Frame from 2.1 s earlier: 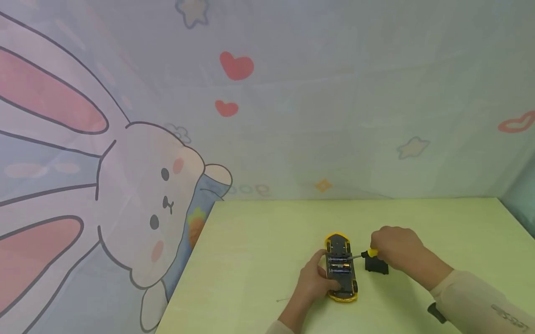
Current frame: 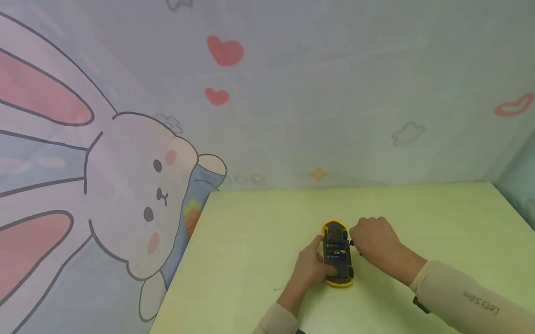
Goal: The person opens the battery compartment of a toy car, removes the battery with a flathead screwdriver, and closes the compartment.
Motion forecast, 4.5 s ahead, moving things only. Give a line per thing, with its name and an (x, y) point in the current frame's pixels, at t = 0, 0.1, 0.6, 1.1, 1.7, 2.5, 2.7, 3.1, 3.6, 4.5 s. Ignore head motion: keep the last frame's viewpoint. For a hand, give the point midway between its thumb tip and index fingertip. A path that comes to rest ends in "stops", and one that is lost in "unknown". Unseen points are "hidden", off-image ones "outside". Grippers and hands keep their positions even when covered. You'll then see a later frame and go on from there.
yellow-handled screwdriver: (353, 243) (353, 243) (361, 243) (365, 249) (371, 245) (379, 247) (375, 249) (366, 252) (363, 249) (372, 244)
right hand: (355, 240) (356, 240) (361, 241) (358, 246) (363, 243) (372, 245) (368, 247) (358, 251) (356, 248) (366, 244)

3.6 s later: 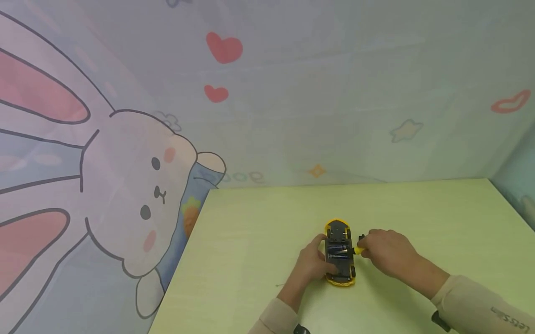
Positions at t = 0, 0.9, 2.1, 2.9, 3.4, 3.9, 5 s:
yellow-handled screwdriver: (359, 250) (369, 246) (356, 248) (372, 244) (382, 254) (381, 254) (369, 259)
right hand: (353, 250) (363, 246) (355, 240) (368, 238) (373, 251) (372, 250) (367, 253)

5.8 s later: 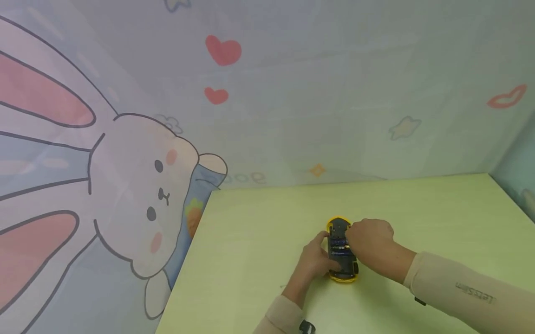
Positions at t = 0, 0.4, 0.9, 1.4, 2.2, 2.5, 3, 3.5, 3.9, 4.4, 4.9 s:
yellow-handled screwdriver: hidden hidden (378, 250) (388, 256) (389, 259) (390, 257) (404, 258) (418, 259) (426, 258) stops
right hand: (355, 244) (350, 248) (370, 245) (374, 252) (378, 254) (382, 254) (397, 254) (410, 255) (418, 254) stops

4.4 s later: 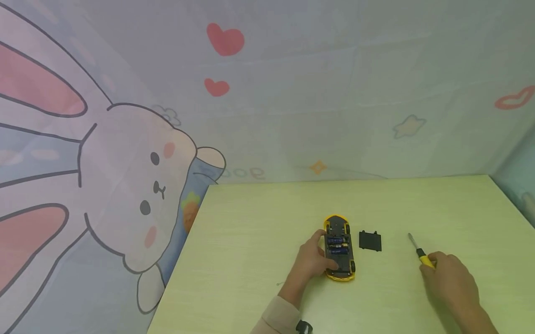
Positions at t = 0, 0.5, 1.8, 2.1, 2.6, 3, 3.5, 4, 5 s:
right hand: (416, 257) (415, 257) (400, 241) (370, 243) (346, 245) (344, 245) (344, 244) (344, 241) (346, 230)

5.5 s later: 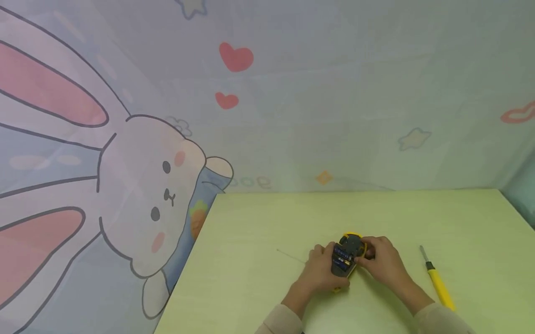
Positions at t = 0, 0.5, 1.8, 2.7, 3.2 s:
right hand: (352, 245) (348, 246) (342, 256) stops

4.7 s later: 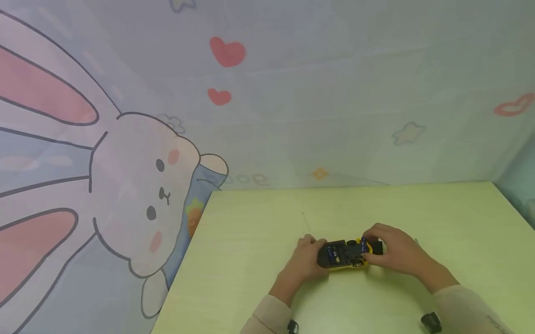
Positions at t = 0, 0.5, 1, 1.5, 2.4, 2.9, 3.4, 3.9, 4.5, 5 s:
dark blue battery: (364, 245) (392, 251) (402, 255) (406, 254) (409, 247) (411, 243) stops
right hand: (354, 243) (381, 248) (390, 252) (391, 250) (371, 238) (345, 238) (334, 241) (329, 243) stops

